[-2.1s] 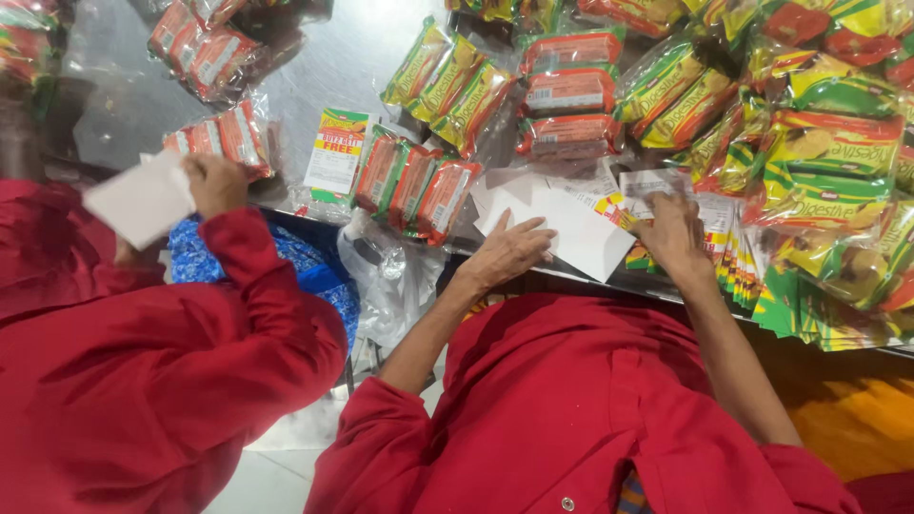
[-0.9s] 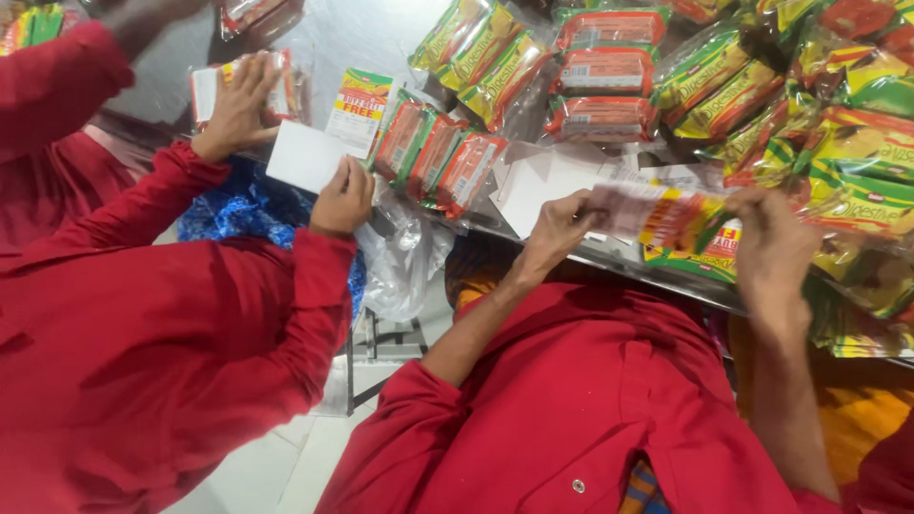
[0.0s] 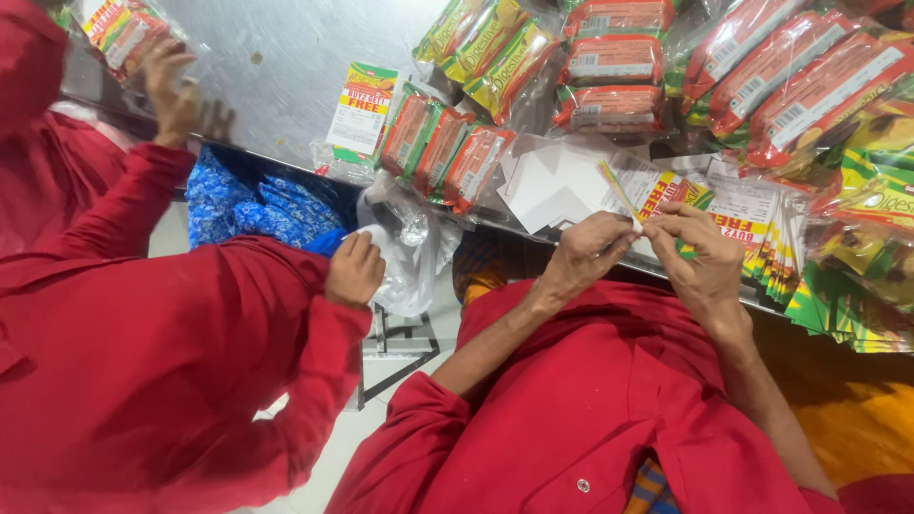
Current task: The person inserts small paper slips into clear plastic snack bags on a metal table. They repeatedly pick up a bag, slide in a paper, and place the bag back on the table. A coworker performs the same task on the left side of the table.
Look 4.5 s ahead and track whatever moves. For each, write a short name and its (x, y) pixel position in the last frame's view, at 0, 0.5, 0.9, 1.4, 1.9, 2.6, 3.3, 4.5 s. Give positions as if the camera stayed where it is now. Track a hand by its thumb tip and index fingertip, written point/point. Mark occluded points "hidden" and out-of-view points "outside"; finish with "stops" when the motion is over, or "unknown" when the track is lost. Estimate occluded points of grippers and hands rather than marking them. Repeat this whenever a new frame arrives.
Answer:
red and green biscuit multipack: (614, 61) (614, 61) (621, 60) (627, 62) (622, 93) (561, 170) hidden hidden
red and green biscuit multipack: (783, 74) (783, 74) (783, 74) (783, 74) (783, 74) (783, 74) (631, 121) (572, 148)
printed promotional label: (620, 196) (913, 78) (621, 54) (630, 53) (635, 87) (564, 172) hidden hidden
printed promotional label: hidden hidden hidden hidden hidden hidden (750, 229) (727, 177)
left hand: (629, 238)/(629, 228) (579, 211)/(572, 205) (586, 45)/(595, 41) (617, 31)/(573, 10) (612, 65)/(589, 60) (513, 132)/(507, 129) (651, 191)/(687, 134) (659, 214)/(665, 212)
right hand: (656, 228)/(656, 218) (883, 148)/(879, 127) (659, 93)/(656, 84) (651, 108)/(655, 83) (654, 120)/(671, 96) (635, 141)/(620, 148) (688, 229)/(704, 211) (685, 215)/(698, 201)

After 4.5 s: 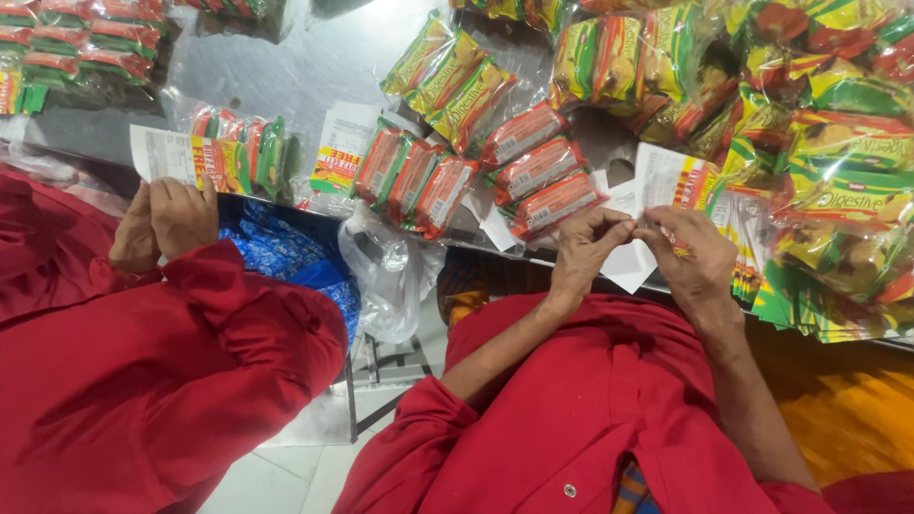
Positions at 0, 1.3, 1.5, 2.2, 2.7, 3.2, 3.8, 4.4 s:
red and green biscuit multipack: (540, 170) (540, 170) (540, 170) (552, 164) (565, 177) hidden hidden hidden
red and green biscuit multipack: (626, 60) (626, 60) (626, 60) (626, 60) (626, 60) (632, 53) (556, 146) (552, 181)
printed promotional label: (683, 186) (802, 207) (791, 118) (560, 157) (567, 166) hidden hidden hidden
white backing paper: hidden (651, 241) (663, 281) (693, 285) (693, 285) (693, 285) (693, 285) (699, 296)
left hand: (626, 224)/(632, 222) (599, 244)/(593, 242) (604, 241)/(600, 239) (528, 135)/(508, 120) (542, 174)/(536, 176) (351, 38)/(334, 22) (518, 166)/(502, 147) (648, 299)/(673, 263)
right hand: (647, 223)/(657, 209) (865, 221)/(839, 228) (820, 202)/(804, 203) (599, 181)/(593, 176) (589, 175)/(591, 168) (700, 57)/(732, 34) (587, 204)/(583, 182) (655, 191)/(659, 166)

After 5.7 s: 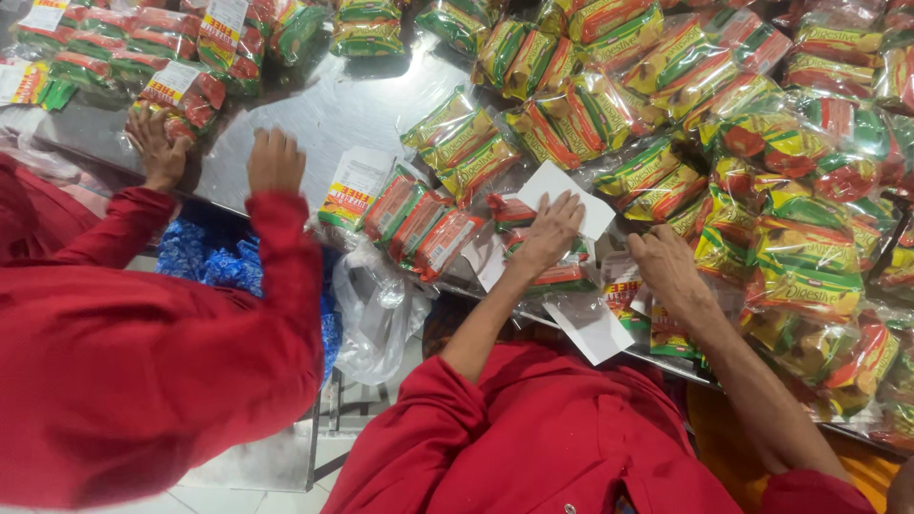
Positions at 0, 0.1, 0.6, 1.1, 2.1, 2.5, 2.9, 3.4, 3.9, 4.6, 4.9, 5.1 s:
printed promotional label: hidden hidden (739, 186) (672, 229) (644, 272) (643, 235) (642, 196) (559, 225) (560, 240) (544, 243) (559, 240) (535, 230)
white backing paper: (567, 200) (574, 203) (572, 201) (572, 201) (572, 201) (572, 201) (572, 201) (572, 201) (572, 201) (670, 263) (646, 301) (646, 301)
left hand: (570, 223)/(586, 202) (582, 229)/(595, 210) (629, 260)/(625, 233) (614, 257)/(615, 251) (620, 291)/(619, 286) (602, 330)/(599, 323) (602, 203)/(598, 174) (504, 229)/(487, 202) (562, 267)/(565, 238) (529, 240)/(511, 236) (543, 222)/(535, 213) (503, 205)/(497, 199)
right hand: (643, 252)/(638, 247) (636, 244)/(632, 241) (764, 240)/(772, 236) (673, 264)/(676, 264) (680, 276)/(672, 278) (771, 233)/(763, 239) (686, 238)/(683, 246) (595, 253)/(589, 245) (595, 264)/(589, 242) (727, 266)/(744, 237) (636, 214)/(674, 183) (627, 202)/(670, 164)

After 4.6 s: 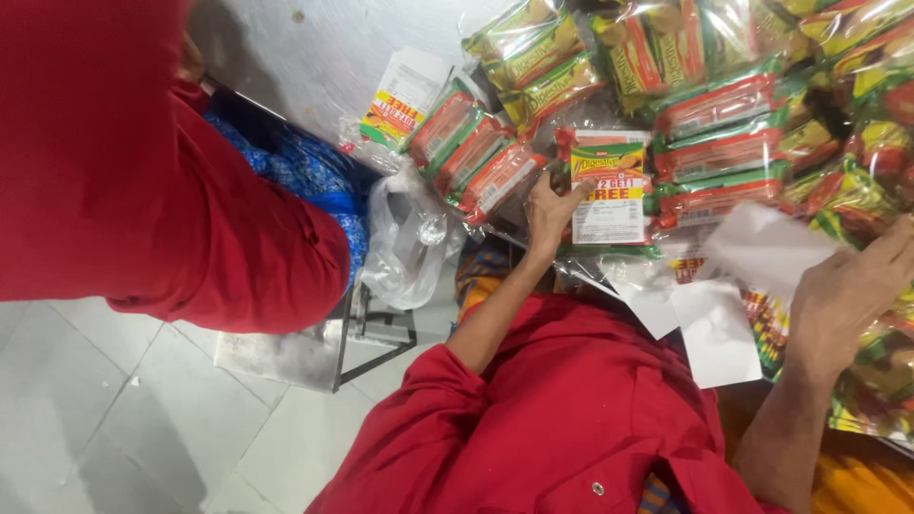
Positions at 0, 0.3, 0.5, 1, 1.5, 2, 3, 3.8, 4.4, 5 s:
red and green biscuit multipack: (606, 191) (618, 185) (601, 174) outside hidden hidden hidden hidden hidden hidden
red and green biscuit multipack: (718, 151) (724, 146) (717, 148) (700, 164) (651, 204) (629, 190) stops
printed promotional label: hidden hidden hidden hidden hidden hidden (747, 295) (782, 326) (762, 258) (720, 266)
white backing paper: (764, 246) (716, 278) (716, 278) (716, 278) hidden hidden hidden hidden hidden hidden
white backing paper: (717, 334) (717, 334) (717, 334) (717, 334) (717, 334) (721, 272) (641, 287) (686, 244) stops
left hand: (592, 186)/(571, 176) (613, 167)/(605, 153) (572, 142)/(565, 133) (615, 104)/(605, 82) (593, 149)/(587, 100) (695, 298)/(723, 273) (607, 293)/(628, 262) (716, 288)/(719, 283) (701, 274)/(705, 274) (706, 295)/(706, 286)
right hand: (831, 256)/(868, 226) (731, 173)/(790, 140) (721, 156)/(789, 113) (708, 165)/(748, 148) (685, 205)/(703, 183) (652, 325)/(662, 300) (725, 255)/(742, 261) (828, 282)/(827, 274) (716, 294)/(737, 285) (728, 295)/(720, 286)

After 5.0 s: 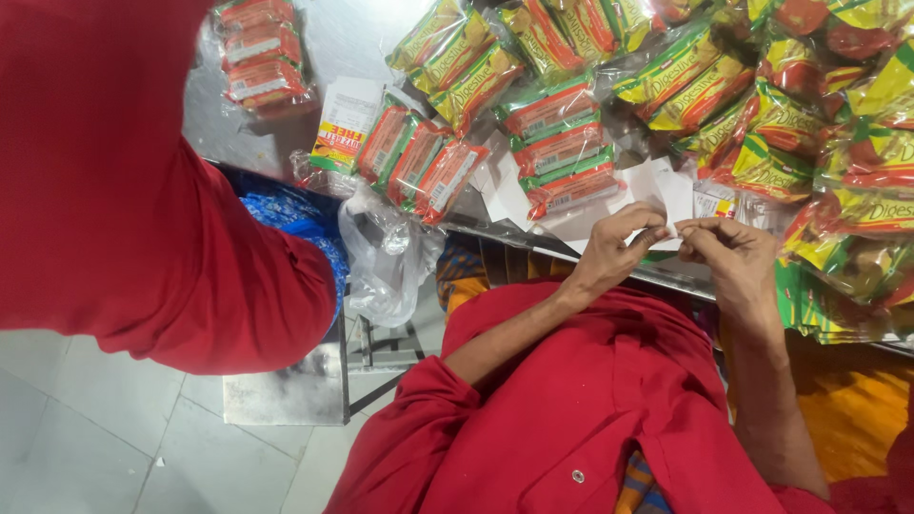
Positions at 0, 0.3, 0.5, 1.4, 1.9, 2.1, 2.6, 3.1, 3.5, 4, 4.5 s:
red and green biscuit multipack: (561, 147) (561, 147) (561, 147) (546, 157) (545, 155) outside hidden hidden hidden hidden hidden
red and green biscuit multipack: hidden hidden hidden (607, 59) (607, 59) (607, 59) (618, 66) (635, 184) (622, 199) (554, 197) (549, 176)
red and green biscuit multipack: hidden hidden hidden hidden hidden hidden hidden hidden hidden (742, 130) (685, 133)
printed promotional label: (674, 204) (675, 200) (718, 189) (564, 154) (555, 154) outside hidden hidden hidden hidden hidden
white backing paper: hidden hidden (649, 211) (645, 251) (645, 251) (645, 251) (645, 251) hidden hidden hidden hidden
left hand: (667, 234)/(665, 226) (654, 234)/(650, 227) (617, 235)/(612, 232) (540, 132)/(533, 96) (546, 170)/(539, 166) (413, 94)/(422, 106) (647, 60)/outside (654, 151)/(625, 121) (608, 191)/(583, 136) (582, 251)/(606, 234) (569, 238)/(593, 213)
right hand: (690, 231)/(681, 224) (687, 229)/(678, 225) (775, 201)/(760, 203) (604, 208)/(600, 190) (601, 171)/(607, 136) (656, 146)/(654, 123) (666, 294)/(675, 233) (665, 278)/(662, 263) (689, 291)/(680, 275) (629, 254)/(622, 231) (737, 184)/(745, 181)

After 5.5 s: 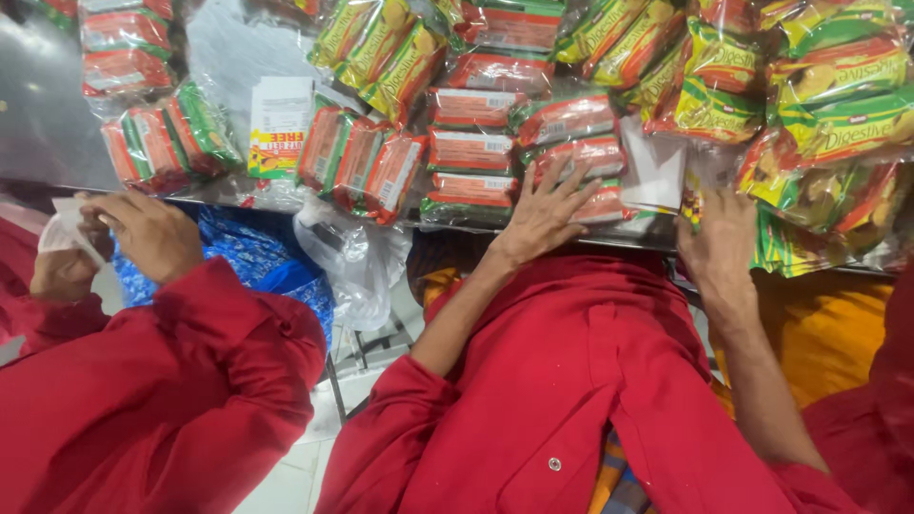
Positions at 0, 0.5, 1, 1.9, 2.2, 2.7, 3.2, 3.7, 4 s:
printed promotional label: hidden (715, 184) (733, 168) (619, 162) (606, 174) (642, 173) outside (614, 24) (602, 25)
white backing paper: hidden hidden hidden hidden hidden (622, 188) (559, 192) (574, 214) (575, 200)
left hand: (584, 232)/(601, 177) (586, 229)/(599, 179) (579, 227)/(597, 177) (620, 193)/(619, 194) (625, 200)/(622, 192) (599, 211)/(598, 203) (516, 230)/(503, 231) (524, 242)/(514, 240) (525, 226)/(516, 226)
right hand: (687, 224)/(697, 192) (719, 184)/(726, 184) (749, 185)/(754, 180) (632, 197)/(642, 180) (638, 202)/(639, 190) (681, 185)/(670, 180) (772, 39)/(760, 47) (651, 64)/(643, 44) outside

